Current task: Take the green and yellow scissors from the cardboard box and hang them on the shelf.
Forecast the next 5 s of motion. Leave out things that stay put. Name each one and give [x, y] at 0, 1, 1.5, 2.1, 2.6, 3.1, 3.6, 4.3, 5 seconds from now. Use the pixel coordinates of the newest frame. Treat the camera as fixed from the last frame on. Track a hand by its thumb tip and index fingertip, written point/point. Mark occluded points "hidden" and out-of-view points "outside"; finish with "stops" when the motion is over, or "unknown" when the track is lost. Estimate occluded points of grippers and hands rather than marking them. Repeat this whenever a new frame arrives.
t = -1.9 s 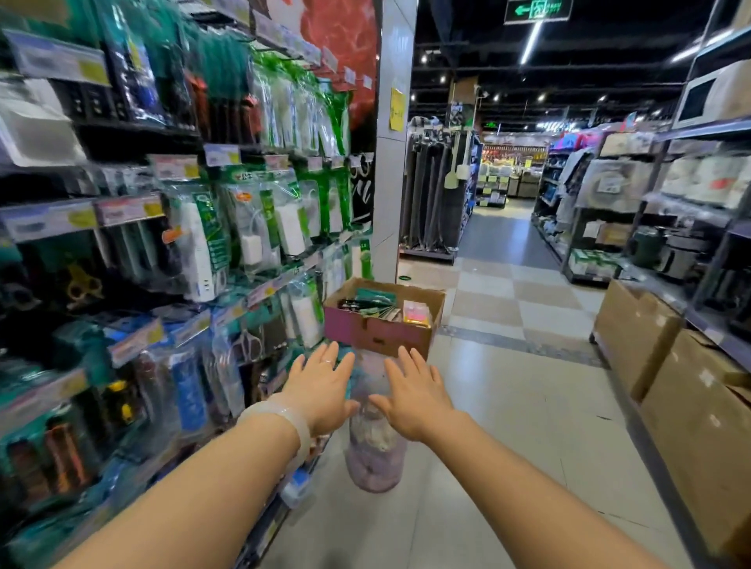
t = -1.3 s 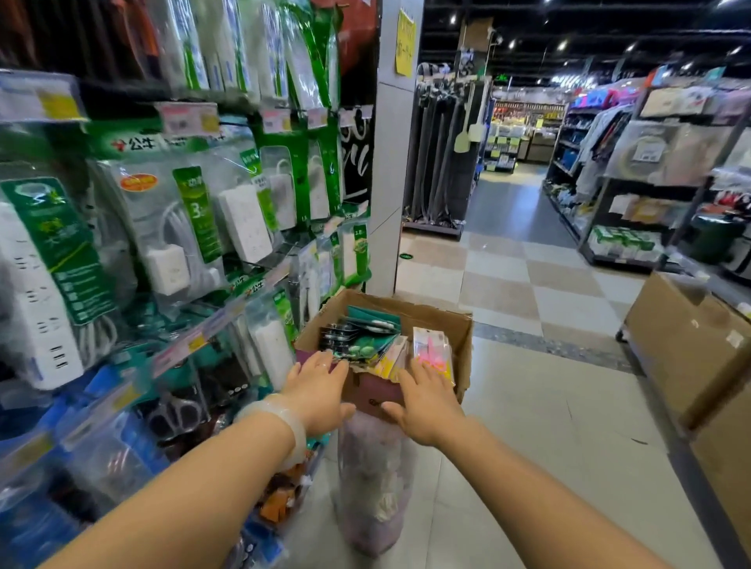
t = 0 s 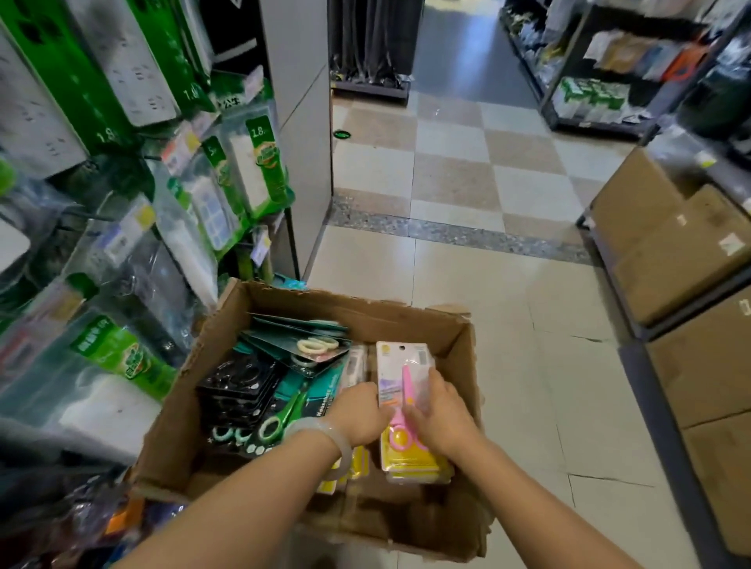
green-handled scissors pack: [293, 411] [313, 413] [311, 418] [238, 434] [212, 429] [214, 447] hidden hidden hidden
yellow-handled scissors pack: hidden hidden hidden [308, 428] [314, 431] [354, 436] outside hidden hidden
left hand: [392, 403]/[385, 405] [291, 407]/[289, 404] [285, 420]/[282, 426] [238, 430]/[214, 432] [211, 433]/[209, 432] [219, 471]/[225, 450] unknown
right hand: [402, 401]/[427, 369] [296, 403]/[333, 392] [324, 411]/[331, 411] [300, 411]/[330, 406] [311, 426]/[329, 430] [365, 439]/[358, 440] outside unknown

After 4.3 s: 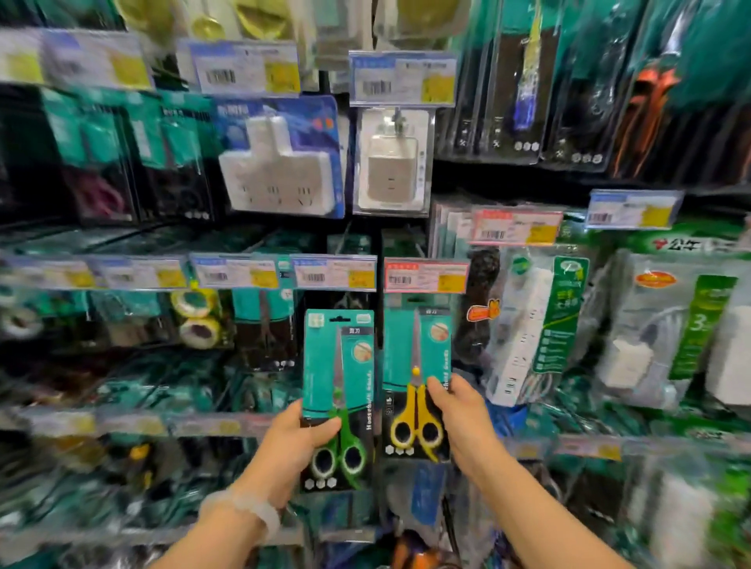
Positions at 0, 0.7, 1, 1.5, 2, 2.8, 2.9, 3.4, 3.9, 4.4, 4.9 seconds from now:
green-handled scissors pack: [338, 399] [343, 378] [343, 378] [333, 379] [337, 379] [337, 384] [336, 384] [334, 385] [394, 383] [417, 358] [414, 345]
yellow-handled scissors pack: [417, 378] [417, 342] [419, 346] [425, 350] [420, 349] [429, 350] [429, 346] [404, 325] hidden hidden hidden
left hand: [339, 423]/[343, 406] [347, 401]/[348, 381] [346, 402]/[348, 382] [334, 403]/[336, 383] [338, 402]/[341, 383] [337, 409]/[340, 390] [337, 409]/[340, 390] [334, 408]/[334, 391] [391, 406]/[391, 384] [416, 365]/[417, 347] [411, 355]/[404, 344]
right hand: [425, 378]/[420, 384] [428, 344]/[433, 362] [430, 347]/[424, 352] [437, 347]/[431, 356] [434, 344]/[438, 362] [438, 332]/[457, 363] [438, 328]/[459, 357] [419, 310]/[418, 329] [417, 337]/[416, 361] [435, 299]/[425, 293] [428, 294]/[421, 289]

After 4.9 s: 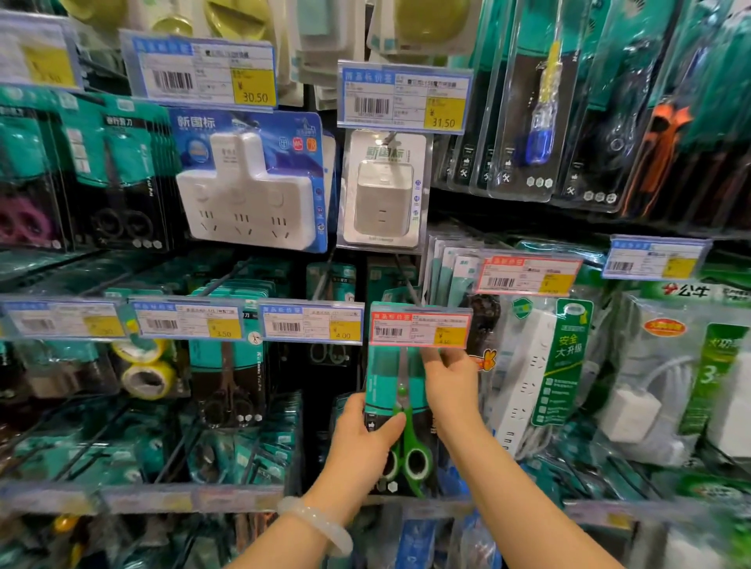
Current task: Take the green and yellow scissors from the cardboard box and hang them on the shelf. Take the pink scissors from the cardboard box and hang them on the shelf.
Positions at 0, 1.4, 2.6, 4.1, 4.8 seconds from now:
green-handled scissors pack: [402, 397] [561, 359] stops
pink scissors on white-yellow card: hidden outside outside outside [687, 513]
left hand: [400, 415]/[393, 402] outside outside outside [659, 521]/[650, 503]
right hand: [421, 340]/[413, 335] outside outside outside [749, 518]/[742, 526]

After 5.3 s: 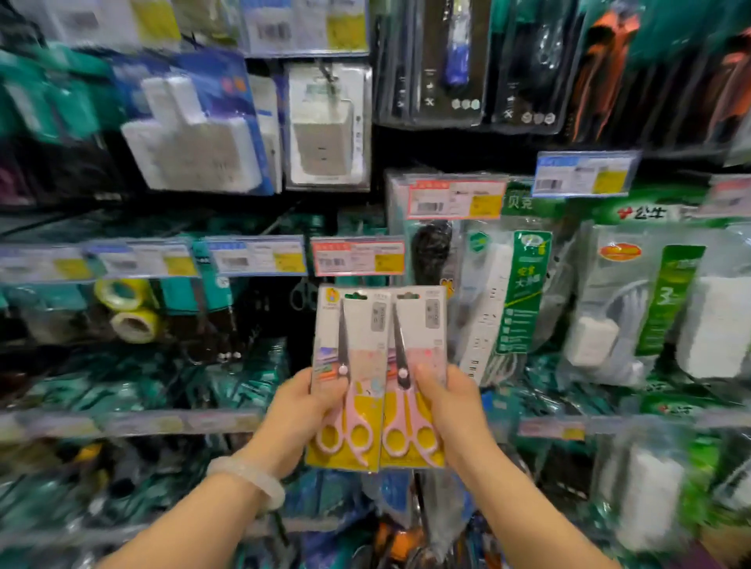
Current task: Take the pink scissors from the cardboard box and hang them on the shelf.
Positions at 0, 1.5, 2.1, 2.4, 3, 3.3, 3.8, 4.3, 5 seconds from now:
pink scissors on white-yellow card: [347, 378] [278, 360] [257, 363] [263, 364] [264, 364] [269, 363] stops
pink scissors on white-yellow card: [414, 375] [347, 332] [354, 341] [345, 332] [343, 331] [343, 322] [349, 333] [354, 328] [357, 309]
left hand: [343, 383]/[348, 378] [283, 365]/[290, 356] [265, 369]/[272, 359] [270, 370]/[276, 358] [270, 370]/[277, 361] [273, 370]/[278, 360] [276, 368]/[281, 359] [278, 369]/[284, 359] [280, 377]/[281, 365]
right hand: [408, 356]/[401, 370] [364, 314]/[361, 320] [375, 304]/[381, 331] [375, 301]/[377, 333] [372, 302]/[373, 332] [370, 300]/[376, 328] [374, 294]/[376, 335] [378, 296]/[385, 333] [377, 286]/[379, 309]

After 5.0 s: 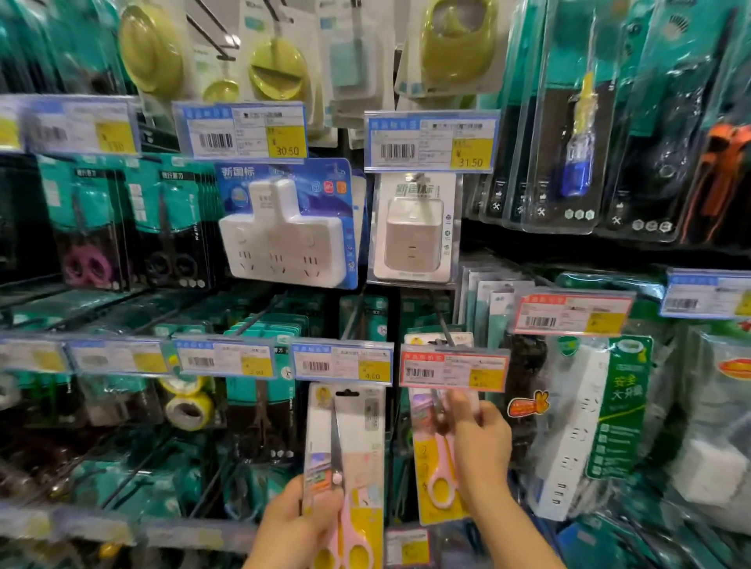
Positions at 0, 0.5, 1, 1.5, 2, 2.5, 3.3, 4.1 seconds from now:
pink scissors on white-yellow card: [343, 481] [347, 470] [363, 484] [405, 507] [455, 496] [438, 452] [457, 458] [442, 455]
pink scissors on white-yellow card: [444, 427] [452, 434] [469, 483] [529, 549] outside outside outside [533, 519]
left hand: [344, 498]/[345, 481] [362, 483]/[355, 471] [359, 491]/[364, 473] [395, 517]/[399, 502] [448, 503]/[451, 484] [431, 451]/[434, 443] [452, 454]/[453, 442] [442, 447]/[441, 439]
right hand: [453, 389]/[457, 418] [461, 396]/[459, 419] [479, 417]/[483, 455] [537, 498]/[532, 537] [592, 535]/[591, 568] [588, 532]/[575, 560] [595, 523]/[584, 553] [545, 469]/[543, 508]

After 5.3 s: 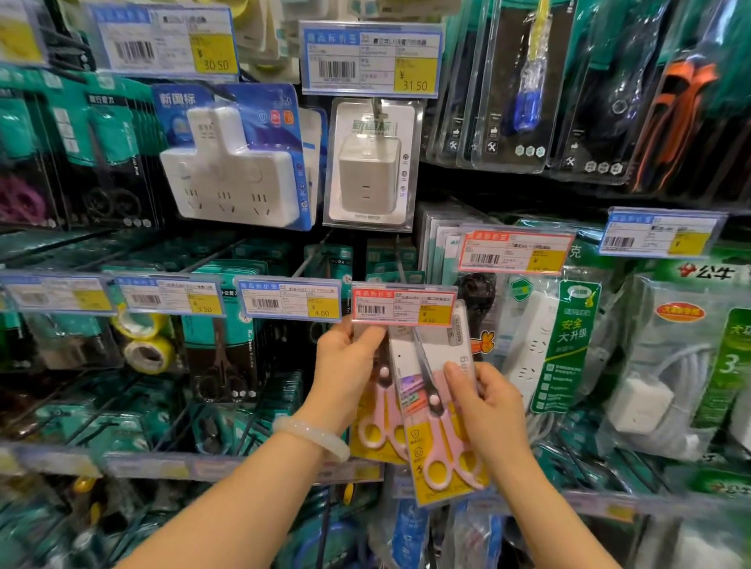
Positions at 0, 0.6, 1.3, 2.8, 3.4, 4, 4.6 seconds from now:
pink scissors on white-yellow card: [380, 381] [387, 379] [398, 375] [390, 367] [390, 367] [390, 367] hidden
pink scissors on white-yellow card: [438, 402] [438, 406] [441, 419] [486, 444] [502, 420] [489, 473] [392, 406]
left hand: [385, 324]/[391, 312] [393, 321]/[391, 315] [395, 313]/[358, 306] [462, 421]/[450, 413] [470, 384]/[468, 418] [461, 432]/[451, 469] [375, 346]/[376, 360]
right hand: [448, 363]/[445, 380] [449, 370]/[448, 394] [452, 384]/[449, 402] [503, 405]/[502, 431] [519, 568]/[503, 549] [521, 391]/[507, 383] [402, 327]/[395, 313]

